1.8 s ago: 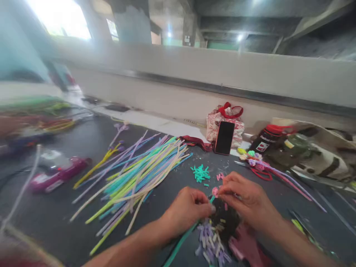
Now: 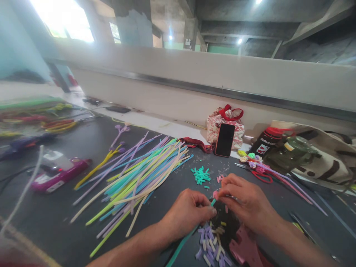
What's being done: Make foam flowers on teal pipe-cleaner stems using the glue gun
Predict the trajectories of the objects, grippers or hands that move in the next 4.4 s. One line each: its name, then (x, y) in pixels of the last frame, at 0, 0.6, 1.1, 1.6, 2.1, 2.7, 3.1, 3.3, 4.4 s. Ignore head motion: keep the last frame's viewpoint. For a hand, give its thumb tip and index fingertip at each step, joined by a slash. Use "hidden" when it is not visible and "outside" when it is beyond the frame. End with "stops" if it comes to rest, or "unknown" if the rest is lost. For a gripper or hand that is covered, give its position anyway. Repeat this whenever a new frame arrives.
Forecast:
left hand: (215, 213)/(210, 221) (216, 210)/(209, 217) (218, 216)/(210, 220) (218, 213)/(215, 221) (218, 215)/(217, 223) (218, 215)/(215, 221) (219, 217)/(215, 223) (220, 219)/(214, 225) (223, 213)/(215, 222)
right hand: (223, 196)/(218, 200) (232, 191)/(224, 189) (224, 199)/(217, 201) (230, 197)/(221, 199) (232, 197)/(223, 195) (229, 204)/(224, 203) (235, 204)/(225, 202) (231, 207)/(221, 204) (240, 198)/(234, 191)

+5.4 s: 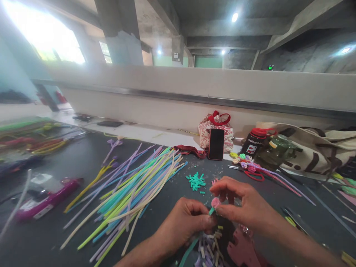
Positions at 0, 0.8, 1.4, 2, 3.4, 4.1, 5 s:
pink foam flower on teal pipe-cleaner stem: (212, 209) (206, 201) (209, 210) (210, 212) (209, 212) (211, 218) (209, 216)
left hand: (219, 219)/(211, 232) (206, 205)/(209, 214) (212, 215)/(208, 225) (208, 211)/(201, 229) (202, 211)/(208, 216) (207, 217)/(210, 224) (207, 214)/(207, 221)
right hand: (219, 207)/(211, 198) (216, 212)/(207, 197) (213, 218)/(208, 204) (225, 206)/(220, 205) (217, 209)/(220, 219) (222, 216)/(220, 222) (230, 227)/(222, 232)

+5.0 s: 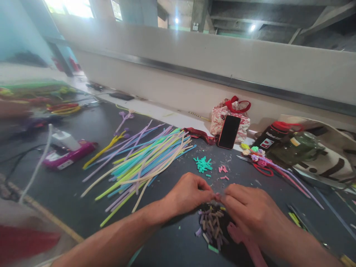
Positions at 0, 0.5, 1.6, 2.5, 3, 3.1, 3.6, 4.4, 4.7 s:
pink foam flower on teal pipe-cleaner stem: (215, 197) (216, 197) (220, 186) (220, 186) (219, 185) (219, 184) (215, 184) (218, 180) (221, 185)
left hand: (214, 195)/(211, 201) (218, 196)/(211, 200) (217, 187)/(217, 192) (216, 186)/(215, 191) (216, 185)/(216, 192) (215, 184)/(217, 190) (212, 180)/(217, 191) (212, 185)/(212, 189) (219, 190)/(214, 195)
right hand: (235, 211)/(227, 213) (233, 208)/(225, 212) (224, 199)/(218, 180) (222, 193)/(218, 181) (220, 189)/(217, 188) (222, 187)/(217, 188) (222, 185)/(219, 187) (221, 195)/(214, 172) (234, 197)/(222, 172)

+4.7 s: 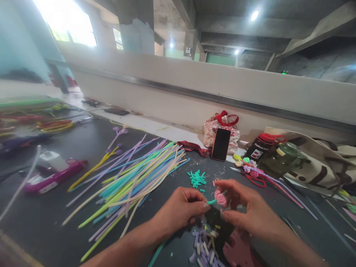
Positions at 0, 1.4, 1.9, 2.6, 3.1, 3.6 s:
pink foam flower on teal pipe-cleaner stem: (214, 201) (216, 210) (217, 209) (217, 209) (217, 209) (205, 188)
left hand: (212, 206)/(207, 212) (213, 213)/(210, 219) (218, 212)/(211, 218) (217, 213)/(211, 218) (216, 213)/(211, 219) (204, 197)/(204, 205)
right hand: (227, 214)/(214, 187) (219, 220)/(211, 206) (229, 225)/(219, 202) (223, 208)/(220, 208) (220, 213)/(216, 206) (233, 200)/(225, 195)

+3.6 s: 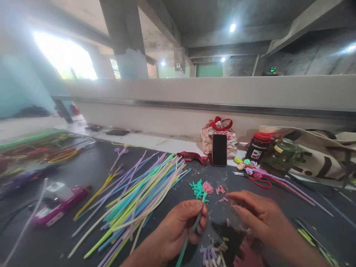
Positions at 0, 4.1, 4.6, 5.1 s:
pink glue gun: (250, 254) hidden hidden (247, 264)
left hand: (203, 207)/(205, 216) (211, 213)/(213, 219) (205, 204)/(207, 211) (204, 202)/(205, 207)

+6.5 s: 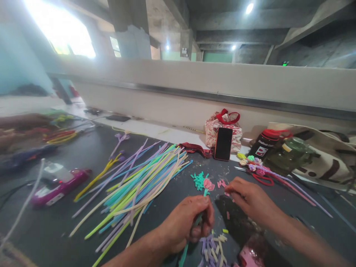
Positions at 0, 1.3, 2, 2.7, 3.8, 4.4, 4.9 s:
pink foam flower on teal pipe-cleaner stem: (205, 194) (201, 189) (195, 181) (195, 188) (200, 193) (209, 198) (211, 200)
small teal foam piece: hidden hidden hidden (208, 195) (217, 197) (214, 202) (214, 202)
left hand: (212, 202)/(212, 222) (201, 191)/(205, 211) (196, 183)/(199, 193) (211, 200)/(202, 202) (206, 198)/(207, 209) (210, 204)/(213, 225) (210, 211)/(214, 230)
right hand: (233, 193)/(226, 195) (225, 181)/(220, 178) (208, 174)/(209, 175) (213, 196)/(210, 201) (220, 197)/(222, 202) (220, 201)/(219, 207) (220, 199)/(218, 205)

